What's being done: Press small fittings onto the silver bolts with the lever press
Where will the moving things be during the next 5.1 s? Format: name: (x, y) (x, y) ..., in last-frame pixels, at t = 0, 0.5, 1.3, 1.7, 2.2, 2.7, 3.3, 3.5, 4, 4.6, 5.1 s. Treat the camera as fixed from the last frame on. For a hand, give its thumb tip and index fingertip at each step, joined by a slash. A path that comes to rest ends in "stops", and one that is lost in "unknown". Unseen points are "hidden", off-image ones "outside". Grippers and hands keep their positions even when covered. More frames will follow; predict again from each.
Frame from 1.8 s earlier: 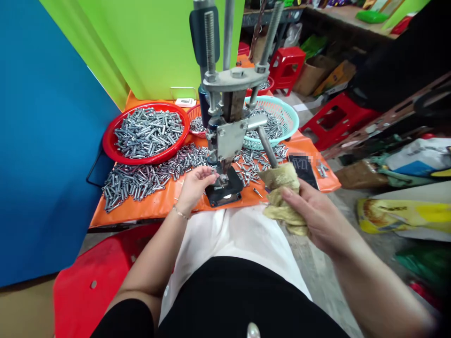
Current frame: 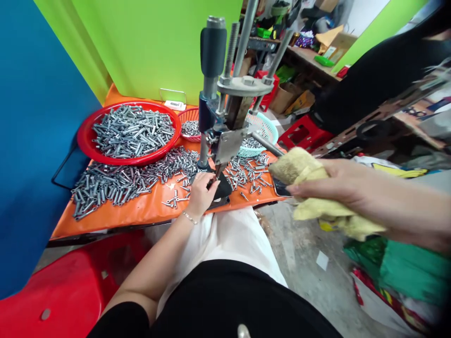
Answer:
press lever wrapped in yellow cloth: (297, 171) (250, 178) (258, 184) (247, 178) (236, 169) (236, 169) (268, 184) (286, 183) (282, 182) (275, 185) (252, 179)
silver bolt: (214, 182) (213, 183) (209, 194) (210, 196) (215, 197) (221, 193) (217, 179) stops
left hand: (216, 181)/(217, 179) (215, 188)/(216, 178) (209, 186)/(208, 189) (210, 187)/(203, 192) (215, 188)/(207, 195) (221, 195)/(223, 194) (221, 185)/(219, 184) (220, 185)/(221, 180) (218, 187)/(220, 181) (219, 180)/(218, 181) (219, 180)/(220, 179)
right hand: (292, 183)/(300, 182) (238, 183)/(242, 175) (257, 186)/(249, 185) (239, 184)/(240, 176) (226, 209)/(231, 187) (225, 196)/(224, 188) (261, 193)/(257, 186) (286, 194)/(272, 187) (278, 197)/(270, 189) (267, 198)/(262, 187) (235, 180)/(239, 178)

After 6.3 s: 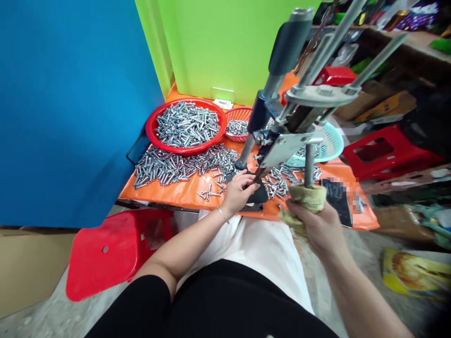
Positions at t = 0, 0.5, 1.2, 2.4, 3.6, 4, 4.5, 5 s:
press lever wrapped in yellow cloth: (307, 198) (309, 197) (293, 185) (283, 176) hidden (281, 172) (308, 198) (322, 200)
silver bolt: hidden hidden hidden (258, 206) (252, 184) (251, 181) (252, 186) (253, 181)
left hand: (261, 184)/(258, 189) (173, 162)/(169, 160) (215, 169)/(216, 170) (265, 212)/(259, 208) (251, 183)/(253, 183) (252, 183)/(253, 183) (251, 188)/(253, 186) (249, 185)/(253, 177)
right hand: (286, 200)/(292, 193) (287, 200)/(291, 195) (274, 187)/(276, 186) (263, 204)/(261, 201) unknown

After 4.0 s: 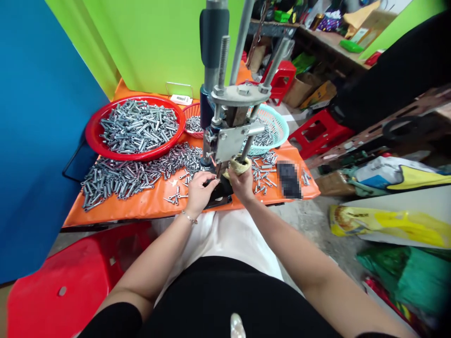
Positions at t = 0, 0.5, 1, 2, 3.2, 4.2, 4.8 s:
press lever wrapped in yellow cloth: (240, 165) (261, 186) (270, 187) hidden (310, 170) (258, 184) (271, 191)
silver bolt: (215, 178) (216, 183) (217, 178) (216, 178) (218, 176) (218, 178) (175, 182)
left hand: (216, 180)/(217, 180) (216, 185)/(217, 183) (214, 183)/(216, 174) (220, 176)/(216, 174) (219, 178)/(221, 178) (220, 179)/(219, 181) (171, 180)/(171, 183)
right hand: (229, 168)/(235, 160) (247, 194)/(252, 184) (255, 199)/(260, 188) unknown

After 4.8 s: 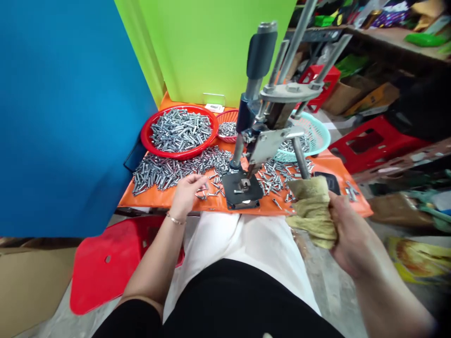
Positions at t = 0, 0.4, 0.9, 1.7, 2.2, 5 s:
press lever wrapped in yellow cloth: (310, 194) (304, 194) (294, 188) (293, 188) (293, 188) (357, 173)
silver bolt: hidden hidden hidden (215, 173) (246, 182) (246, 180)
left hand: (206, 176)/(204, 179) (194, 185)/(196, 185) (212, 173)/(215, 173) (213, 172)/(217, 169) (246, 186)/(247, 185) (249, 182)/(249, 180)
right hand: (335, 192)/(305, 184) (309, 192)/(297, 190) (293, 191)/(284, 188) (292, 190)/(282, 187) (292, 190)/(283, 188) (335, 193)/(345, 183)

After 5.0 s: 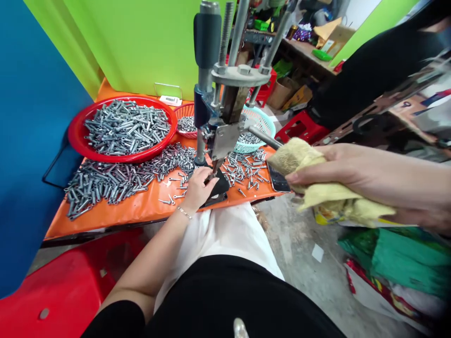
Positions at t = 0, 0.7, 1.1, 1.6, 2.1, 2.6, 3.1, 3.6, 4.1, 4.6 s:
press lever wrapped in yellow cloth: (297, 161) (251, 178) (282, 177) (271, 182) (268, 181) (267, 181) (268, 180) (234, 163) (261, 180) (261, 180)
silver bolt: (212, 177) (213, 175) (204, 188) (139, 179) hidden hidden hidden hidden hidden hidden
silver bolt: hidden hidden hidden hidden hidden (196, 178) (212, 176) stops
left hand: (214, 178)/(215, 176) (215, 177)/(214, 179) (202, 180)/(204, 186) (144, 177)/(143, 173) (178, 175)/(183, 176) (196, 181)/(196, 178) (214, 177)/(211, 179) (213, 178)/(211, 177) (214, 181)/(212, 182) (214, 181)/(216, 181)
right hand: (285, 181)/(290, 171) (245, 183)/(248, 174) (341, 180)/(286, 162) (293, 179)/(271, 168) (281, 183)/(267, 172) (277, 183)/(264, 174) (260, 189)/(256, 184) (223, 167)/(230, 156) (256, 195)/(256, 186) (252, 193)/(254, 185)

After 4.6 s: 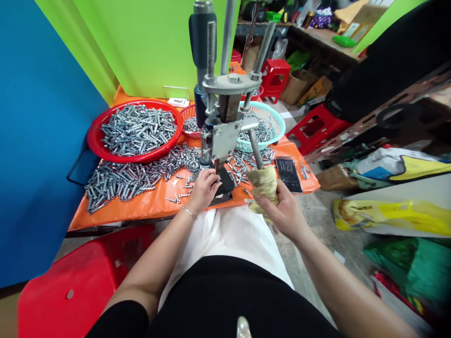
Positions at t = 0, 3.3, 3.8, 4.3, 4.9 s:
left hand: (217, 181)/(219, 181) (218, 173)/(218, 176) (217, 175)/(219, 177) (210, 185)/(214, 170) (221, 176)/(217, 182)

